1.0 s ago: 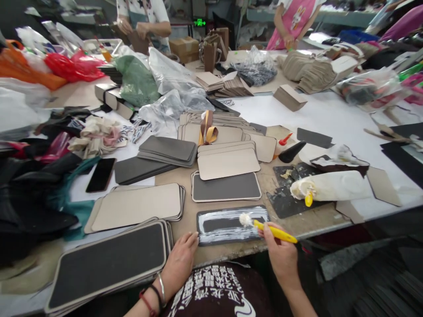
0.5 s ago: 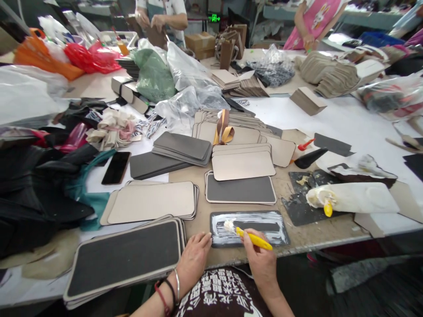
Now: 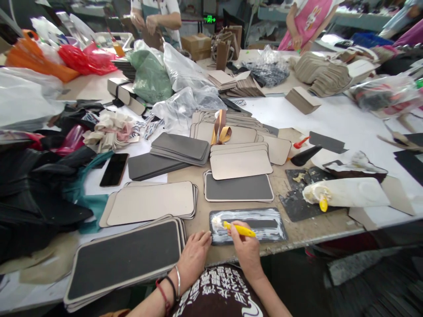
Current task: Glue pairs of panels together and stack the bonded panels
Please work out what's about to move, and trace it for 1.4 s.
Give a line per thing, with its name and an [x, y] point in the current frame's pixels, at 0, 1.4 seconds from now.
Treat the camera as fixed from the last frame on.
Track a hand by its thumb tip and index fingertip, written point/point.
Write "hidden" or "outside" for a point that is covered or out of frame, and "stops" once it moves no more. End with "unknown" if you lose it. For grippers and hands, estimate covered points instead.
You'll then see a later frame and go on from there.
yellow glue brush: [235, 228] [289, 251]
right hand: [237, 227]/[235, 226] [293, 256]/[286, 247]

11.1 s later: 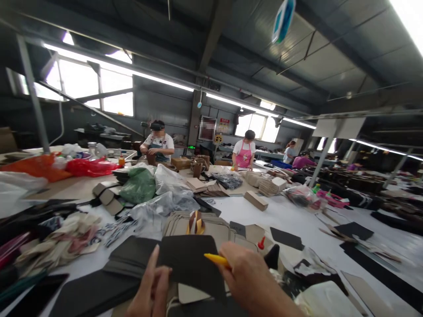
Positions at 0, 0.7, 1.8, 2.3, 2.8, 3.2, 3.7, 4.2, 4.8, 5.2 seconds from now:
yellow glue brush: [218, 260] outside outside outside outside outside outside outside outside outside
dark gray panel: [190, 262] [240, 316] outside outside outside outside outside outside outside outside
left hand: [170, 264]/[157, 241] [187, 312]/[183, 304] [199, 316]/[197, 312] [213, 301]/[212, 296] outside outside outside outside outside outside
right hand: [225, 263]/[223, 268] outside outside outside unknown

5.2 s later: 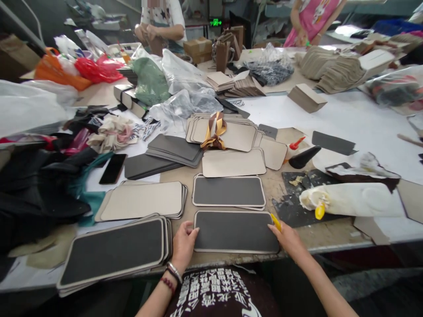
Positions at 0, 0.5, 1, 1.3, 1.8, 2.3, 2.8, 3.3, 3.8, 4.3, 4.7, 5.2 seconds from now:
yellow glue brush: [275, 223] [275, 222] [272, 221] [272, 219] [272, 221] [272, 221] [272, 221] [273, 221] [273, 222] [271, 223] [271, 223] [269, 244]
left hand: [197, 227]/[192, 224] [197, 229]/[191, 222] [196, 229]/[192, 222] [196, 229]/[192, 222] [196, 230]/[192, 222] [196, 231]/[192, 223] [195, 230]/[192, 223] [195, 230]/[191, 225] [195, 231]/[192, 223] [194, 236]/[209, 227] [210, 242]/[210, 227] [210, 242]/[210, 227]

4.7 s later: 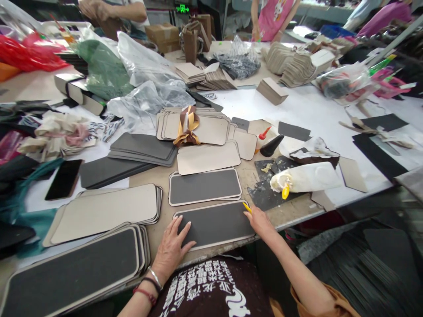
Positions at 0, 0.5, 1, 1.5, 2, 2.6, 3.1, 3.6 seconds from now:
yellow glue brush: [249, 210] [246, 229] [274, 230] [257, 215] stops
left hand: [191, 240]/[190, 224] [192, 240]/[190, 225] [191, 240]/[190, 225] [191, 240]/[190, 224] [218, 243]/[217, 223] [174, 235]/[171, 228] [177, 233]/[176, 233] [175, 234]/[176, 232]
right hand: [246, 213]/[247, 213] [232, 208]/[233, 217] [254, 210]/[256, 217] [250, 218]/[255, 220] stops

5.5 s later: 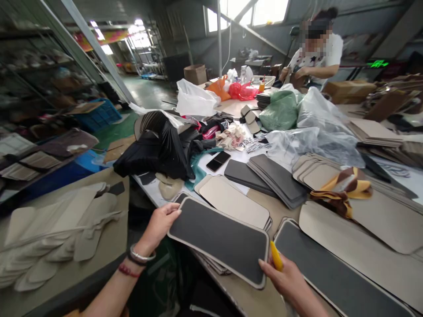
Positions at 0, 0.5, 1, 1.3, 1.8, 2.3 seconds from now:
yellow glue brush: [278, 261] [242, 249] outside outside outside hidden
dark gray panel: [219, 240] [197, 221] [211, 221] stops
beige panel: [219, 240] [197, 221] [211, 221] stops
right hand: [263, 263]/[273, 275] [236, 256]/[238, 258] outside outside outside unknown

